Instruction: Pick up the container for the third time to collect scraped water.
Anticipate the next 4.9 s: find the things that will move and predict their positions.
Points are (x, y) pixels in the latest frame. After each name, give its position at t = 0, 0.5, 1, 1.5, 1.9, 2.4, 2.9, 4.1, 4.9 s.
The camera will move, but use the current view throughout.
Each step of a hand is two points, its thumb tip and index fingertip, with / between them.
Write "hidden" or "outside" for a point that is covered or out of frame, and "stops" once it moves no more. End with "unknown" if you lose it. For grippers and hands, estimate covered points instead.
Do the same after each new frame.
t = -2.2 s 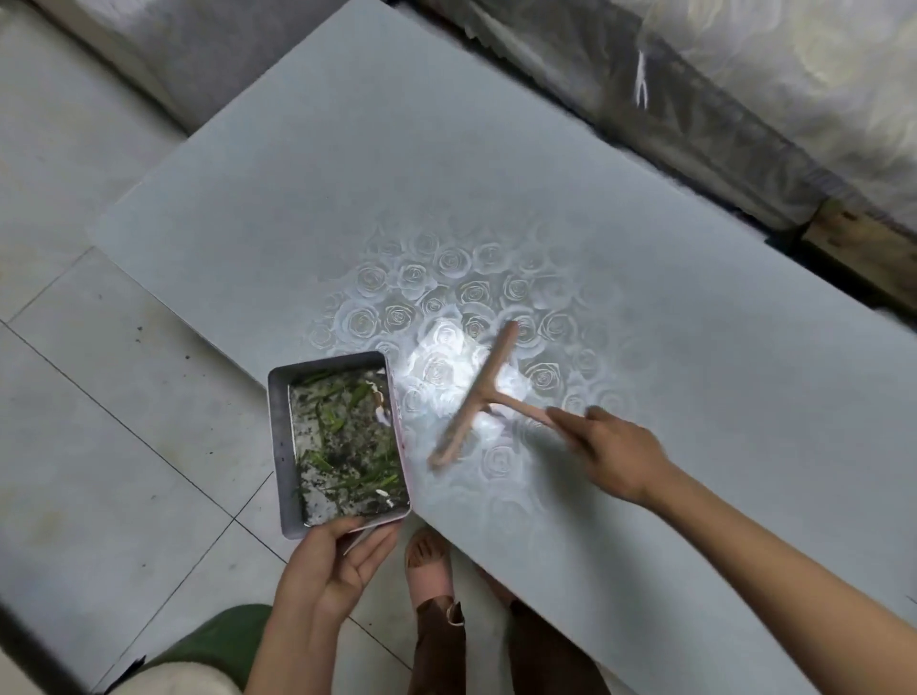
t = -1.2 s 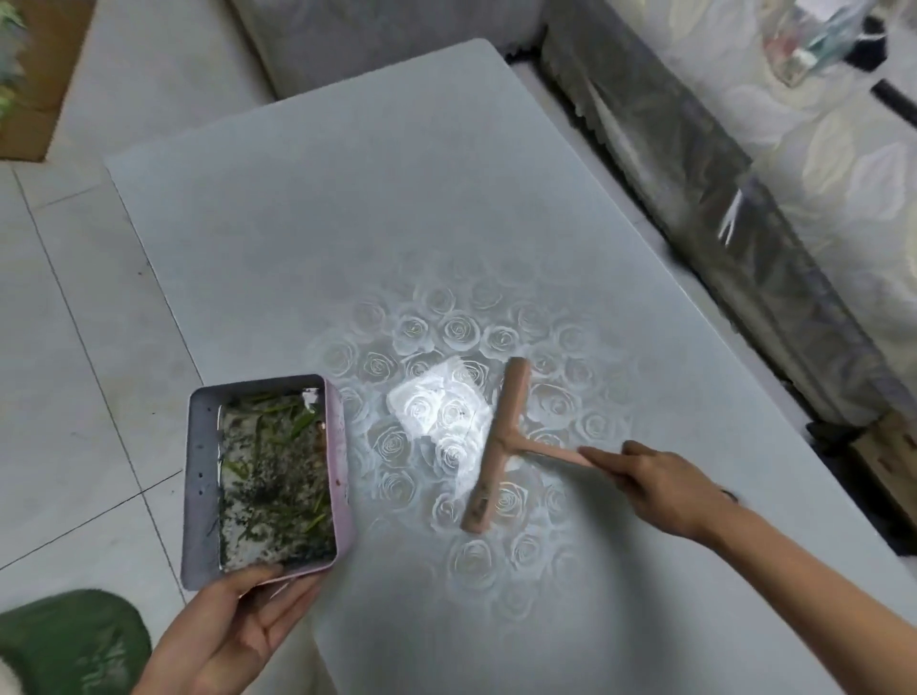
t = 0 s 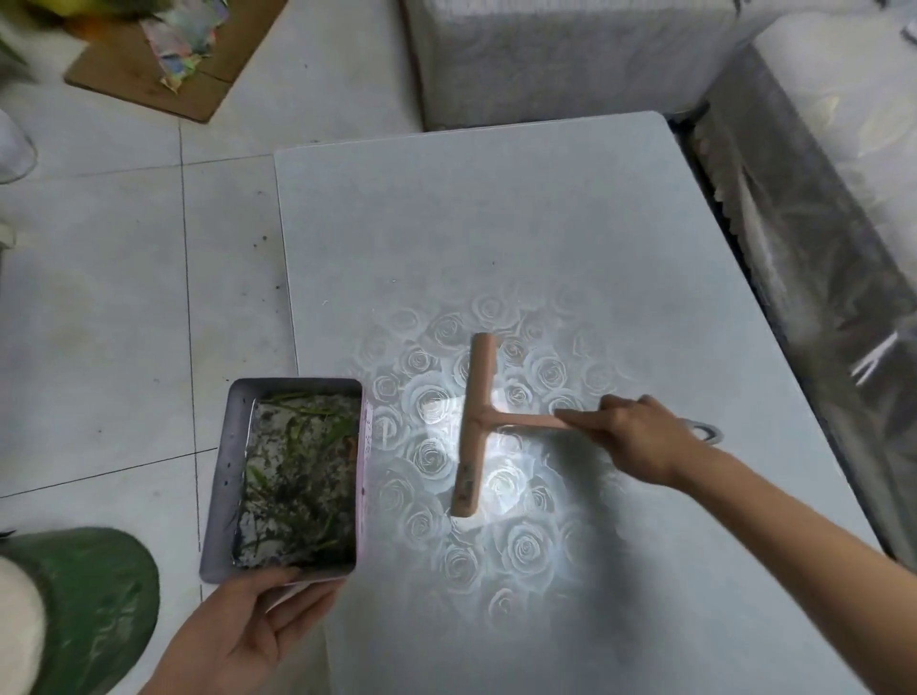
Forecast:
pink rectangular tin container: (289, 480) (219, 478) (215, 479) (271, 477) (274, 479) (277, 480) (277, 482) (277, 476) (272, 416)
pink squeegee: (502, 420) (483, 457) (458, 488) (369, 479) (396, 475) (425, 441) (436, 442) (375, 394) (409, 390)
left hand: (307, 583)/(316, 550) (239, 572)/(257, 543) (238, 557)/(236, 533) (284, 555)/(283, 531) (289, 555)/(291, 535) (293, 556)/(293, 539) (293, 556)/(294, 538) (293, 549)/(298, 531) (286, 482)/(289, 469)
right hand: (590, 424)/(549, 398) (575, 470)/(536, 439) (555, 510)/(526, 487) (458, 512)/(418, 477) (485, 492)/(449, 466) (515, 478)/(483, 442) (530, 474)/(490, 439) (464, 437)/(427, 401) (488, 420)/(450, 387)

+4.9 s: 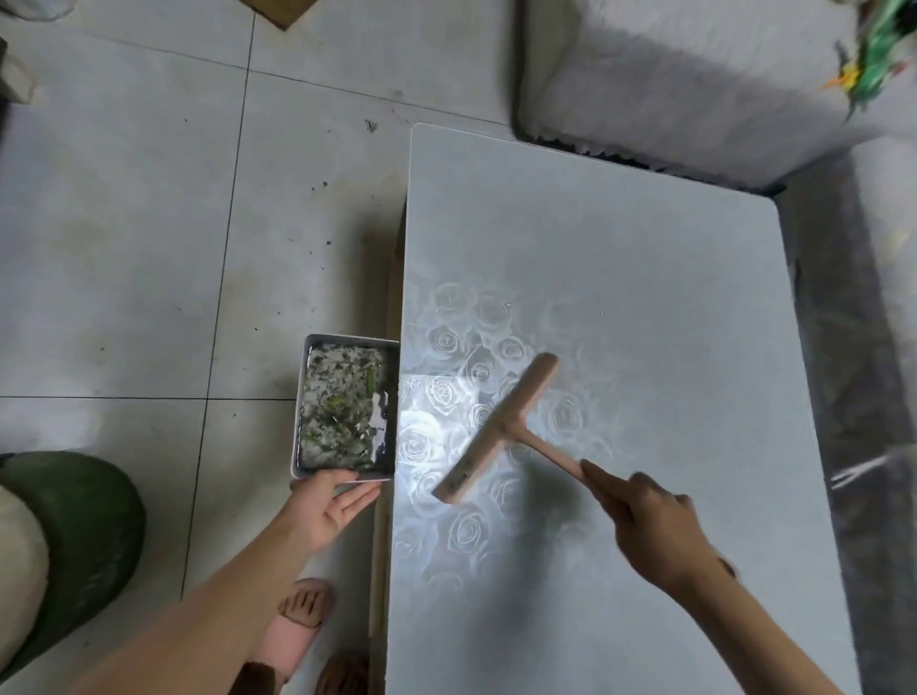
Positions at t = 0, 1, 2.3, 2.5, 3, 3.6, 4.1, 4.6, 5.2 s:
pink rectangular tin container: (347, 408) (350, 326) (347, 271) (353, 269) (354, 265) (347, 271) (340, 259) (323, 216) (323, 222)
pink squeegee: (524, 436) (562, 318) (430, 227) (518, 257) (516, 261) (430, 233) (529, 195) (560, 177) (539, 268)
left hand: (356, 485)/(351, 466) (361, 392)/(362, 379) (364, 328)/(367, 324) (369, 324)/(366, 314) (369, 323)/(369, 310) (364, 329)/(366, 334) (350, 319)/(345, 307) (332, 289)/(338, 277) (307, 303)/(310, 296)
right hand: (609, 493)/(572, 447) (630, 388)/(604, 357) (518, 279)/(486, 237) (615, 295)/(579, 254) (602, 311)/(580, 266) (505, 256)/(478, 225) (554, 246)/(547, 221) (572, 234)/(564, 213) (583, 316)/(534, 266)

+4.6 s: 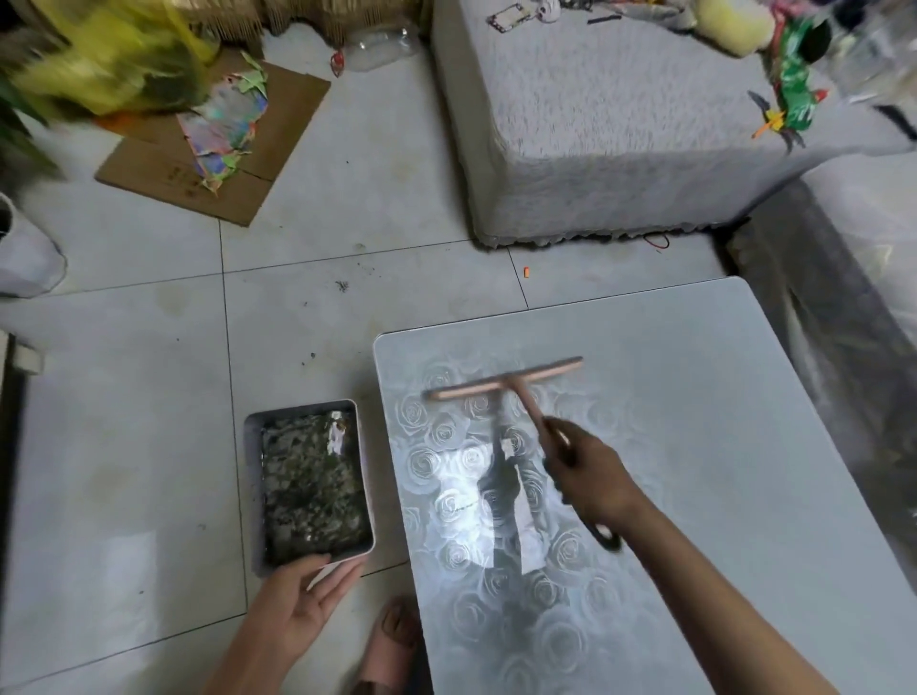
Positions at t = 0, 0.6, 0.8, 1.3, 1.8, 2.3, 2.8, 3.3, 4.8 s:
pink rectangular tin container: (309, 487) (310, 507) (313, 540) (317, 640) outside outside outside outside outside
pink squeegee: (521, 393) (524, 525) (554, 641) outside (541, 684) outside outside outside outside
left hand: (333, 565)/(337, 544) (310, 615)/(314, 581) (305, 665)/(313, 621) outside outside outside outside outside outside
right hand: (548, 453)/(536, 424) (582, 573)/(518, 524) (607, 686)/(577, 685) outside outside/(585, 685) outside outside outside outside

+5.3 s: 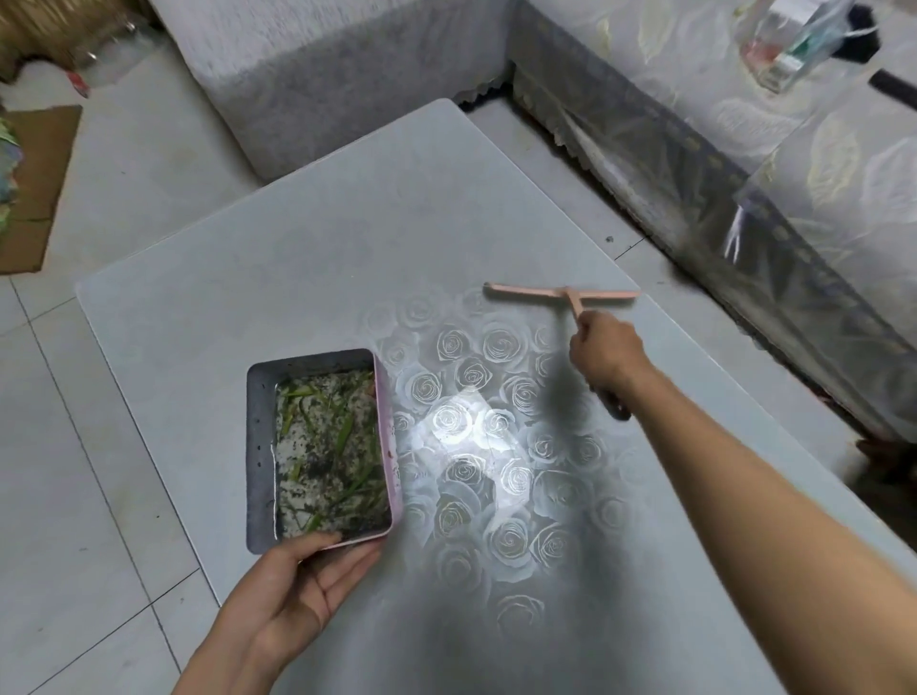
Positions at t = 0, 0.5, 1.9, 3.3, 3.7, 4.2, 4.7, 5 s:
pink rectangular tin container: (322, 450) (278, 467) (98, 602) (25, 661) outside outside outside outside
pink squeegee: (573, 301) (506, 309) (245, 422) (189, 510) (277, 543) (378, 600) (428, 615) (510, 597)
left hand: (346, 549)/(361, 513) (305, 569)/(320, 541) outside/(105, 679) outside outside outside outside outside
right hand: (585, 340)/(577, 326) (525, 339)/(507, 313) (265, 475)/(243, 400) (229, 559)/(181, 491) (314, 594)/(299, 547) (436, 688)/(421, 632) (515, 644)/(487, 610) (596, 624)/(571, 593)

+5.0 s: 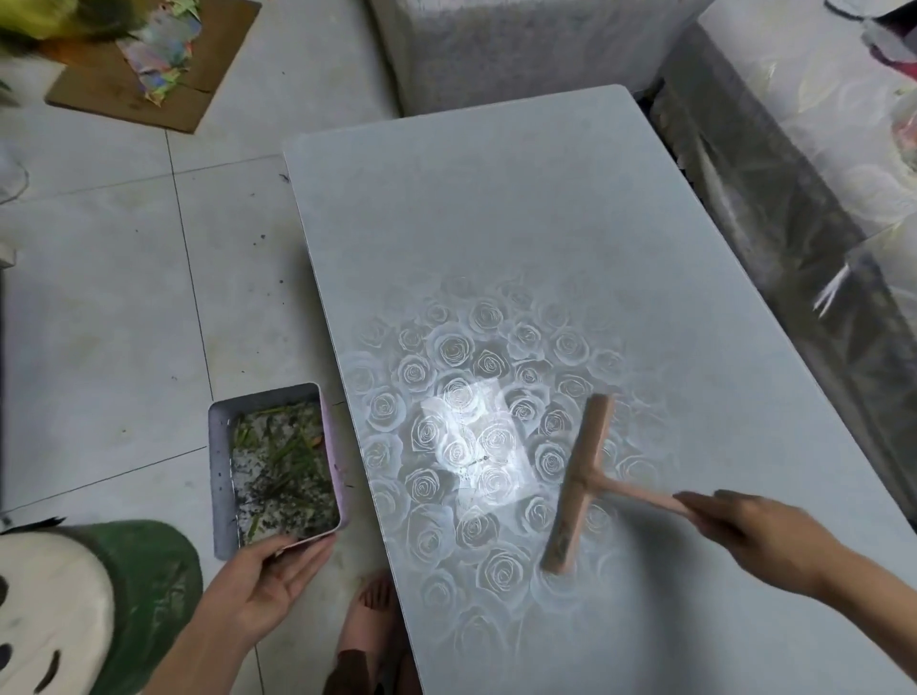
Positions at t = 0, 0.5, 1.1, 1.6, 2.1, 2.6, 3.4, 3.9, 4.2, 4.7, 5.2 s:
pink rectangular tin container: (275, 470) (290, 474) (320, 467) (323, 471) (323, 473) (321, 473) (322, 474) (325, 467) (324, 459) (317, 445) (308, 444)
pink squeegee: (608, 484) (547, 449) (458, 445) (429, 433) (505, 404) (505, 422) (415, 422) (354, 421) (391, 312) (384, 383) (363, 425)
left hand: (299, 541)/(306, 533) (315, 539)/(320, 528) (350, 530)/(349, 515) (355, 531)/(356, 517) (353, 535)/(352, 522) (351, 534)/(348, 525) (352, 537)/(354, 522) (354, 527)/(354, 513) (351, 517)/(351, 501) (337, 502)/(342, 491) (333, 503)/(334, 494)
right hand: (689, 514)/(665, 492) (624, 476)/(598, 455) (531, 459)/(503, 444) (500, 442)/(476, 421) (582, 464)/(552, 437) (573, 495)/(560, 463) (480, 464)/(461, 437) (419, 443)/(402, 421) (439, 353)/(437, 359) (447, 433)/(409, 385) (418, 470)/(376, 422)

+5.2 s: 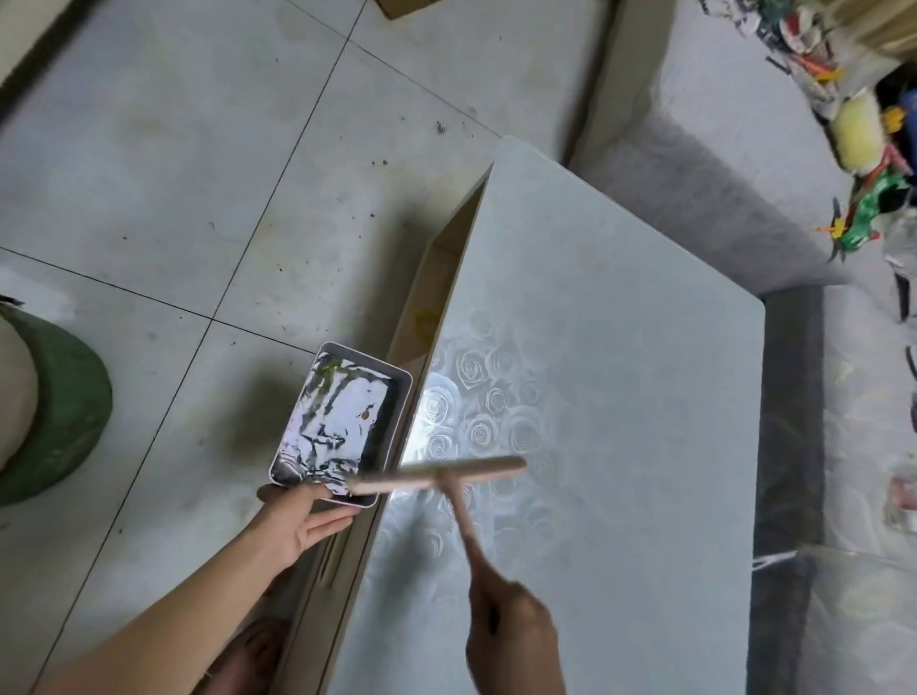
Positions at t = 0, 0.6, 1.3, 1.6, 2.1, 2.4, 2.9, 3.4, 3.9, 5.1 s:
pink rectangular tin container: (340, 423) (346, 439) (329, 380) (337, 397) (368, 553) (363, 664) outside outside outside (305, 538)
pink squeegee: (454, 492) (450, 454) (593, 495) (551, 622) outside outside outside outside outside (452, 663)
left hand: (329, 500)/(333, 489) (332, 517)/(329, 497) (286, 475)/(299, 471) (277, 497)/(293, 480) (263, 665)/(291, 642) outside outside outside outside (284, 634)/(289, 604)
right hand: (481, 576)/(477, 505) (468, 541)/(470, 482) (591, 619)/(597, 585) outside outside outside outside outside outside outside/(511, 688)

